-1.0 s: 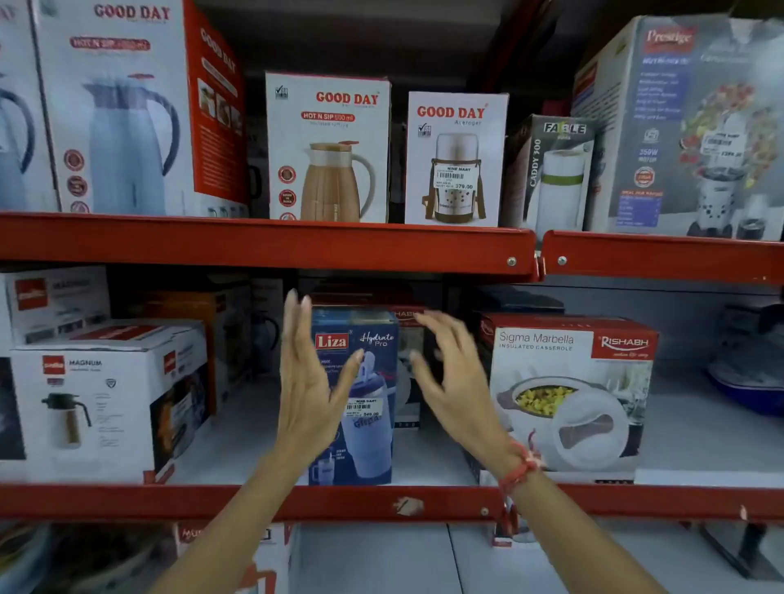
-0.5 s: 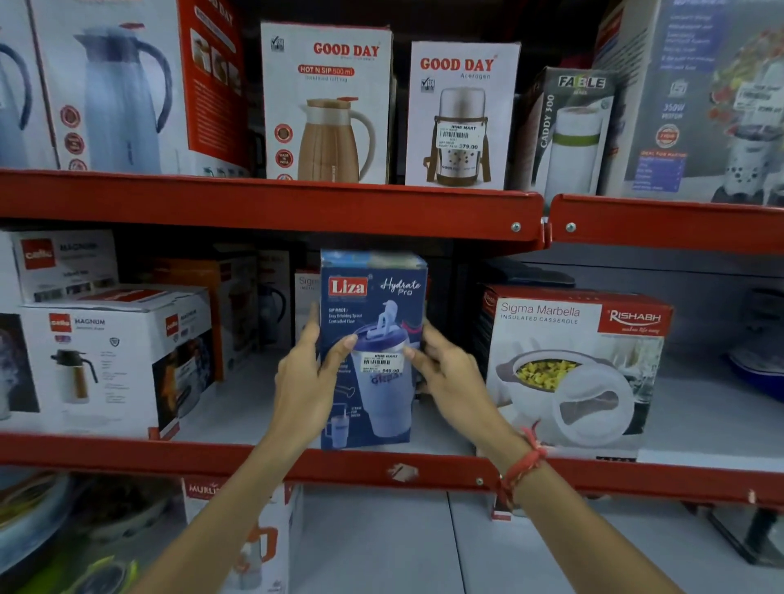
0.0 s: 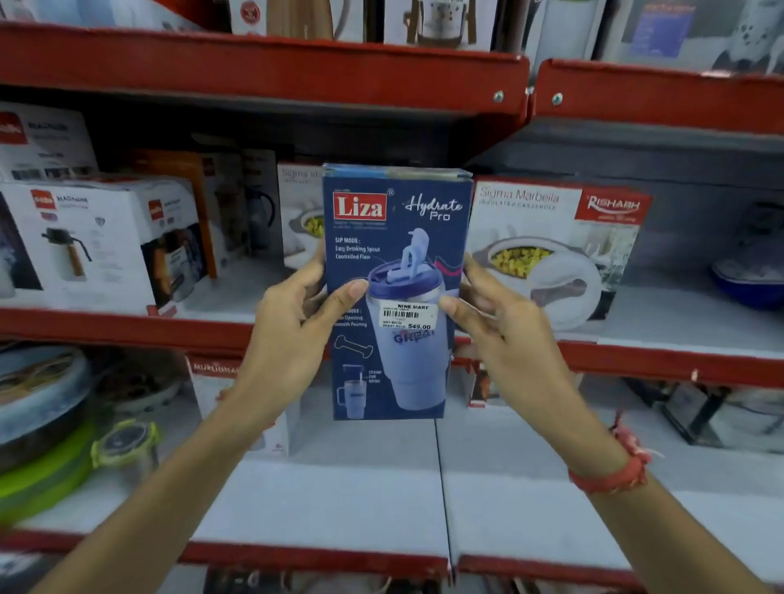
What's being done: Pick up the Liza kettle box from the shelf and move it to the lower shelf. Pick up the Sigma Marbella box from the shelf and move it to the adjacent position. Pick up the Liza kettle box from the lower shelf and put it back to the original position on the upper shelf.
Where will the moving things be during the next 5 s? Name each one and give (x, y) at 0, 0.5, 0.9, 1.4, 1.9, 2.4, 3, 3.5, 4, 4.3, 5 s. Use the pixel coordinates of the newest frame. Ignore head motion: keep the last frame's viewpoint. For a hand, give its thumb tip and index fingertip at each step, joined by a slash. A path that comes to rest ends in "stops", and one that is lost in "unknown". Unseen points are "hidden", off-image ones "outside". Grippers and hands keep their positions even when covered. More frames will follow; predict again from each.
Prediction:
blue Liza Hydrate Pro box: (392, 294) (402, 441) (409, 441) (402, 444) (402, 444) (402, 444) (402, 444) (402, 444) (402, 444) (402, 444) (418, 463)
white Sigma Marbella casserole box: (557, 260) (557, 260) (557, 260) (557, 260) (540, 255) (452, 256) (407, 239) (339, 247) stops
left hand: (360, 284)/(361, 242) (377, 471)/(369, 422) (383, 473)/(377, 427) (385, 367)/(374, 332) (473, 282)/(452, 264) (357, 289)/(361, 257) (310, 275)/(307, 234) (284, 277)/(269, 246) (284, 282)/(250, 247) (351, 413)/(325, 371) (387, 481)/(385, 448)
right hand: (443, 300)/(449, 243) (446, 464)/(443, 422) (449, 467)/(446, 442) (520, 346)/(511, 326) (560, 278)/(626, 246) (533, 294)/(567, 235) (483, 291)/(524, 234) (399, 279)/(426, 242) (407, 297)/(434, 264) (408, 425)/(439, 380) (425, 486)/(438, 440)

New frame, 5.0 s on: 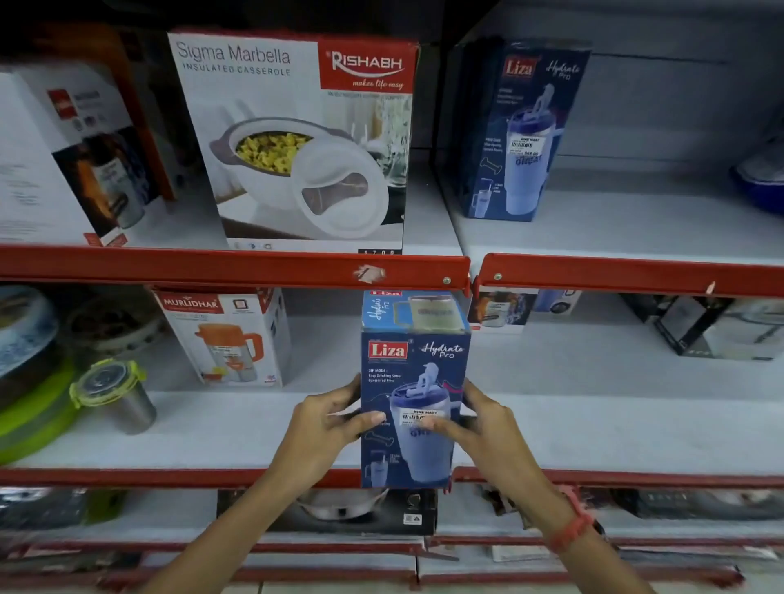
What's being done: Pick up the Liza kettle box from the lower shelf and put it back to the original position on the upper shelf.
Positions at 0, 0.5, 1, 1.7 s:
blue Liza Hydrate Pro box: (413, 394) (453, 311) (476, 276) (561, 156)
left hand: (381, 414)/(377, 381) (401, 325)/(410, 284) (419, 290)/(422, 245) (523, 170)/(516, 143)
right hand: (421, 417)/(433, 370) (483, 335)/(472, 292) (510, 298)/(501, 251) (573, 170)/(581, 164)

